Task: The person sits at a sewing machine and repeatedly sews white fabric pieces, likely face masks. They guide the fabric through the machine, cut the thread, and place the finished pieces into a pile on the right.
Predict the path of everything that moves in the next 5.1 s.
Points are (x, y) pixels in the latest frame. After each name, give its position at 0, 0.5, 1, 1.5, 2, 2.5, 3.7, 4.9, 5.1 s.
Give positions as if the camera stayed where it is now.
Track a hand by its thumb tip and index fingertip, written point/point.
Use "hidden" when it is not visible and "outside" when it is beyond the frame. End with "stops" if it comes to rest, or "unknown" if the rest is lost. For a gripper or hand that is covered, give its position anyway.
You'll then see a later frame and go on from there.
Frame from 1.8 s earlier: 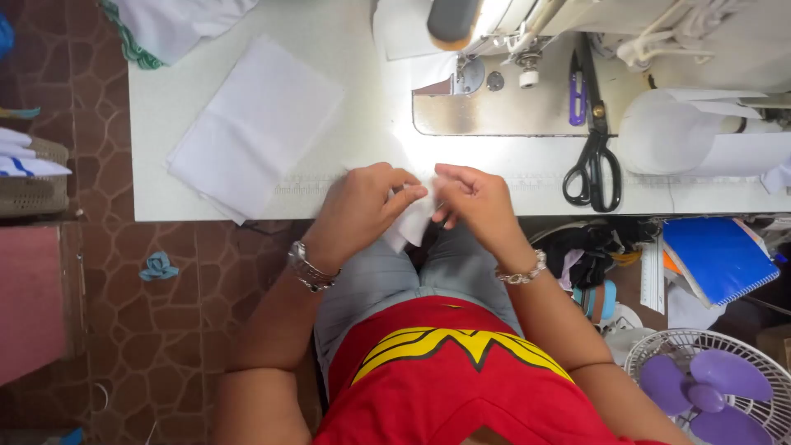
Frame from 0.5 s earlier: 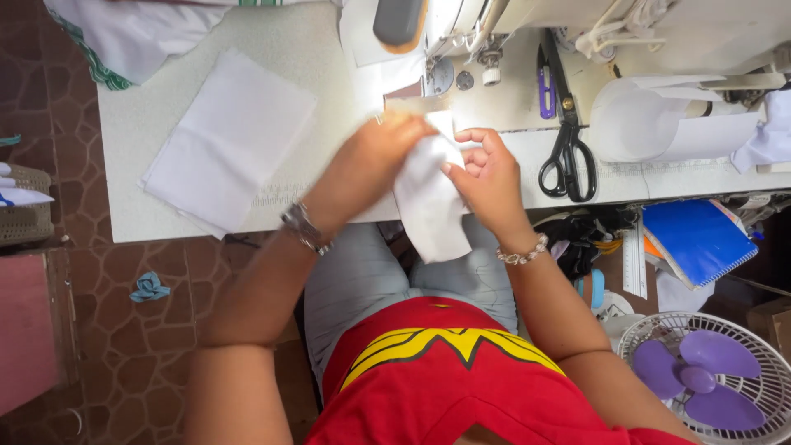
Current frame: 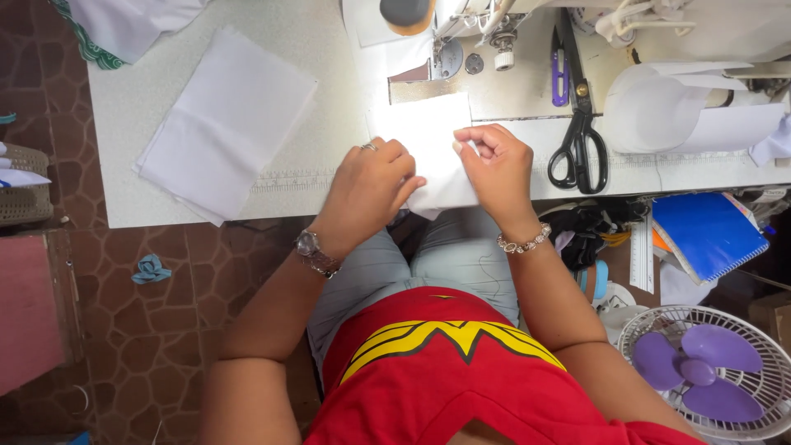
white fabric piece: (426, 148) (435, 151) (440, 119) (464, 125) stops
curled white interfacing sheet: (667, 109) (667, 109) (667, 109) (697, 120) (696, 117) (645, 152) (434, 191) (424, 166) (433, 158)
curled white interfacing sheet: hidden hidden hidden hidden hidden hidden (450, 100) (673, 103) (673, 103)
left hand: (422, 179)/(405, 182) (401, 219)/(386, 185) (488, 183)/(496, 145) (661, 77)/(681, 81) (662, 104)/(725, 71) (527, 156)/(555, 157) (417, 131)/(428, 138) (382, 144)/(395, 138) (401, 135)/(415, 127)
right hand: (460, 146)/(456, 135) (463, 152)/(468, 114) (746, 126)/(748, 91) (670, 156)/(719, 139) (660, 149)/(712, 135) (689, 132)/(760, 119) (483, 100)/(483, 79) outside (562, 152)/(556, 158)

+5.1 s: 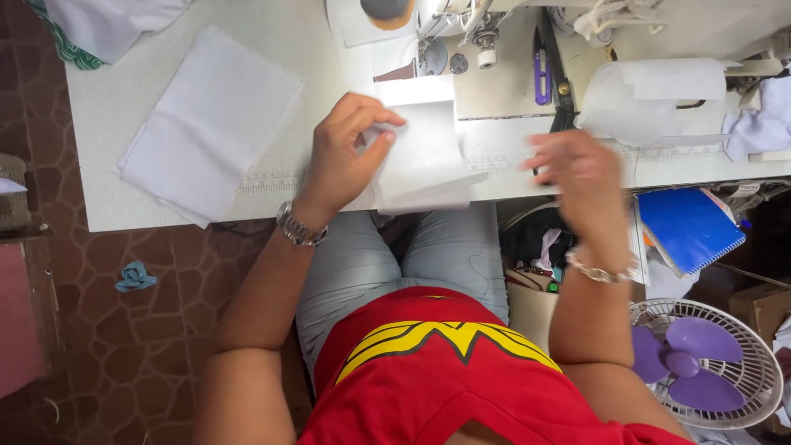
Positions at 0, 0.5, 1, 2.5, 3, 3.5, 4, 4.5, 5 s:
white fabric piece: (420, 99) (420, 99) (420, 99) (413, 129) (415, 129) (407, 117) (377, 104) (367, 94) (364, 84)
curled white interfacing sheet: (420, 155) (417, 135) (416, 132) (412, 139) (412, 138) (409, 136) (396, 126) (392, 117) (389, 96)
left hand: (388, 133)/(401, 124) (384, 98)/(398, 96) (385, 93)/(397, 90) (420, 119)/(461, 107) (419, 120)/(424, 124) (416, 119)/(426, 121) (386, 102)/(414, 90) (382, 93)/(411, 83) (395, 70)/(398, 69)
right hand: (547, 148)/(542, 154) (450, 173)/(446, 156) (446, 167)/(445, 150) (433, 163)/(440, 166) (446, 154)/(460, 120) (441, 152)/(442, 139) (424, 144)/(425, 125) (418, 134)/(420, 116) (417, 115)/(418, 97)

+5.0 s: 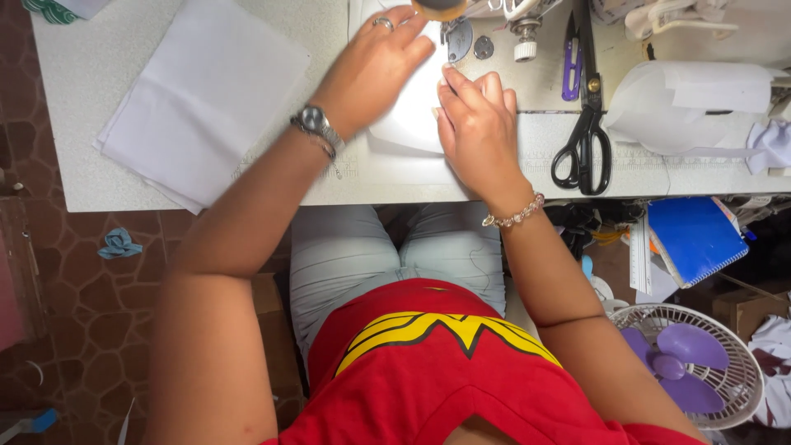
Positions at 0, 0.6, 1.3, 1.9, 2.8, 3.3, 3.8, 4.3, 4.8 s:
white fabric piece: (405, 99) (401, 95) (392, 67) (399, 63) (392, 44) (385, 16) (389, 7) outside outside
curled white interfacing sheet: (408, 87) (401, 76) (391, 54) (400, 46) (391, 30) (389, 7) outside outside outside
white fabric piece: (205, 101) (205, 101) (205, 101) (205, 101) (205, 101) (205, 101) (205, 101) (205, 101) (223, 87)
left hand: (417, 58)/(419, 56) (427, 118)/(439, 113) (410, 78)/(431, 67) (420, 100)/(438, 105) (413, 80)/(439, 90) (402, 63)/(427, 69) (408, 57)/(427, 35) (347, 37)/(374, 23) (200, 41)/(176, 21)
right hand: (436, 109)/(440, 90) (444, 141)/(444, 138) (434, 103)/(436, 94) (473, 121)/(448, 111) (482, 110)/(447, 92) (462, 90)/(433, 78) (469, 59)/(440, 53) (495, 80)/(473, 64) (764, 151)/(769, 120)

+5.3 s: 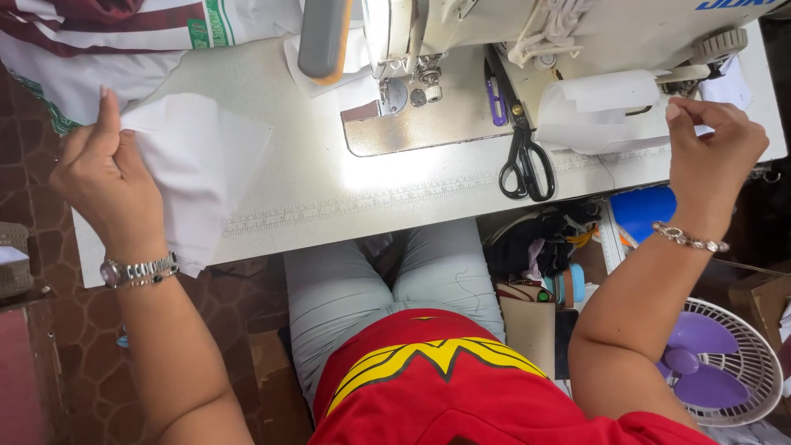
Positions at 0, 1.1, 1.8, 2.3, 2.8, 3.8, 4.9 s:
curled white interfacing sheet: (603, 111) (641, 110) (575, 145) (516, 176) (412, 197) (380, 175) (379, 176)
white fabric piece: (179, 167) (149, 148) (363, 165) (368, 185) (357, 187) (357, 187) (366, 184)
left hand: (120, 127)/(108, 90) (91, 130)/(84, 76) (320, 155)/(348, 130) (373, 224)/(359, 144) (404, 181)/(397, 120) (366, 122)/(373, 118) (376, 152)/(398, 133)
right hand: (674, 111)/(666, 107) (690, 112)/(691, 94) unknown

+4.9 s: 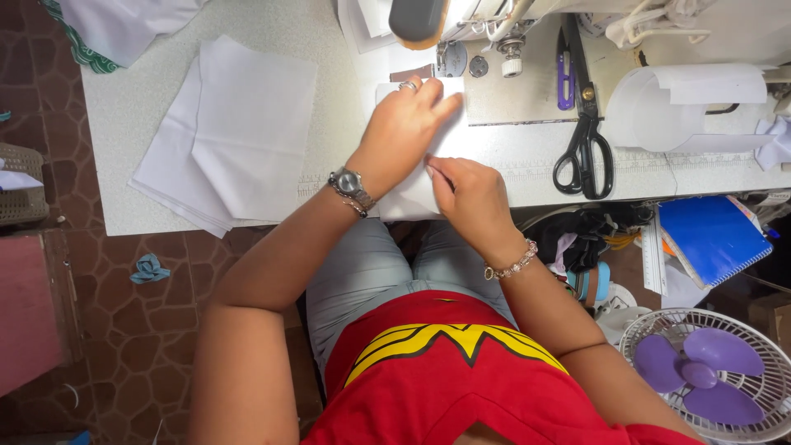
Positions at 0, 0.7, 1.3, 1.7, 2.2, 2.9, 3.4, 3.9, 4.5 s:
curled white interfacing sheet: (420, 146) (420, 148) (411, 135) (410, 129) (409, 133) (409, 132) (407, 121) (404, 101) (394, 84)
white fabric piece: (415, 157) (417, 157) (405, 143) (403, 141) (404, 141) (403, 142) (401, 132) (399, 117) (387, 95)
left hand: (422, 119)/(452, 100) (427, 118)/(438, 123) (421, 109)/(423, 105) (420, 106)/(423, 98) (423, 112)/(426, 102) (420, 109)/(424, 99) (419, 94)/(421, 87) (429, 131)/(439, 125) (417, 102)/(429, 91)
right hand: (433, 171)/(430, 167) (438, 176)/(457, 140) (422, 164)/(440, 137) (419, 156)/(438, 130) (421, 162)/(439, 134) (420, 159)/(438, 132) (420, 151)/(437, 123) (438, 159)/(445, 142) (425, 132)/(433, 122)

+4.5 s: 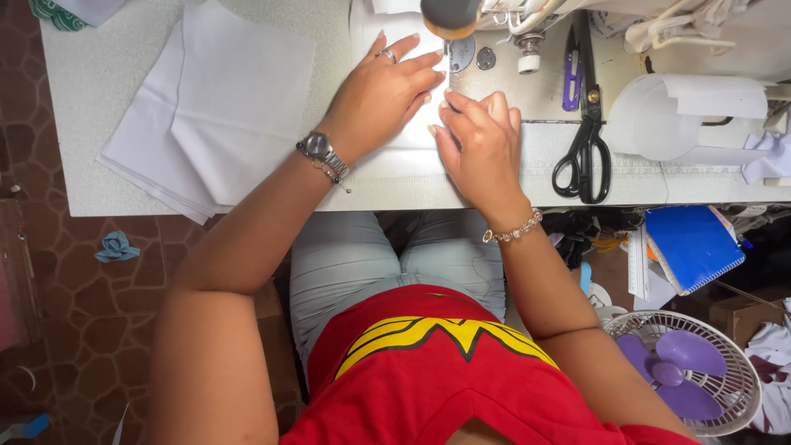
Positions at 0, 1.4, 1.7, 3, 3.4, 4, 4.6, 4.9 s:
curled white interfacing sheet: (402, 72) (400, 54) (407, 50) outside outside outside hidden hidden
white fabric piece: (398, 84) (394, 64) (401, 61) (389, 12) (398, 18) (414, 27) stops
white fabric piece: (242, 104) (242, 104) (242, 104) (242, 104) (242, 104) (238, 100) (360, 183) (448, 194)
left hand: (424, 93)/(437, 82) (421, 78)/(432, 73) (424, 91)/(459, 82) (399, 25)/(441, 3) unknown
right hand: (432, 126)/(440, 116) (432, 103)/(440, 98) (490, 116)/(461, 91) (487, 84)/(451, 63) (505, 84)/(477, 65) (782, 178)/(779, 150) (744, 158)/(767, 130) (718, 178)/(721, 163)

